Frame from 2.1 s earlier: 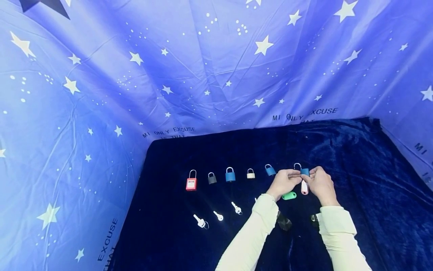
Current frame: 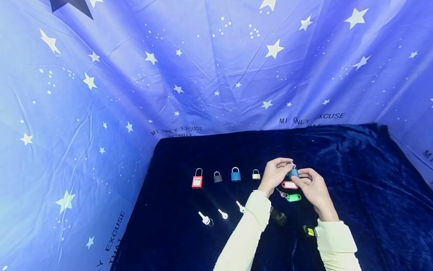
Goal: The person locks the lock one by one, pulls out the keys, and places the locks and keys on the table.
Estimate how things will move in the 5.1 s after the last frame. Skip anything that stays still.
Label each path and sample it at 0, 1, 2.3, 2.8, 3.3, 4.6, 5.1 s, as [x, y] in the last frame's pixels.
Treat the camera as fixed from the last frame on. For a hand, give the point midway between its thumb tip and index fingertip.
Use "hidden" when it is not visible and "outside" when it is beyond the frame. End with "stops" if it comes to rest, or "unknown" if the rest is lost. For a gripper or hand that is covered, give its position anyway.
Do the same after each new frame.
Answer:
blue padlock: [294, 172] [289, 169] [291, 169] [297, 168] [299, 167] [291, 155] [296, 157]
key with red tag: [290, 184] [295, 186] [297, 184] [300, 185] [303, 187] [309, 182] [313, 184]
left hand: [299, 163] [294, 159] [298, 161] [300, 167] [302, 165] [296, 154] [301, 156]
right hand: [301, 174] [295, 177] [296, 175] [301, 175] [303, 176] [317, 183] [323, 187]

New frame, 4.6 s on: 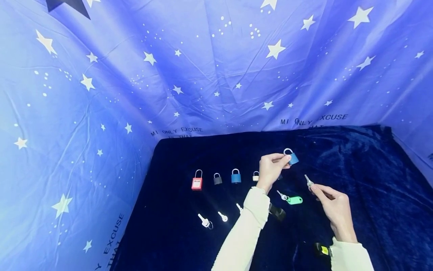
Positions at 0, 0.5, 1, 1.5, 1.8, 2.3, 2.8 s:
blue padlock: [292, 157] [297, 160] [300, 168] [301, 174] stops
key with red tag: [311, 184] [315, 187] [312, 194] stops
left hand: [297, 157] [302, 159] [305, 168] [307, 174] [308, 175] stops
right hand: [318, 186] [325, 190] [321, 196] stops

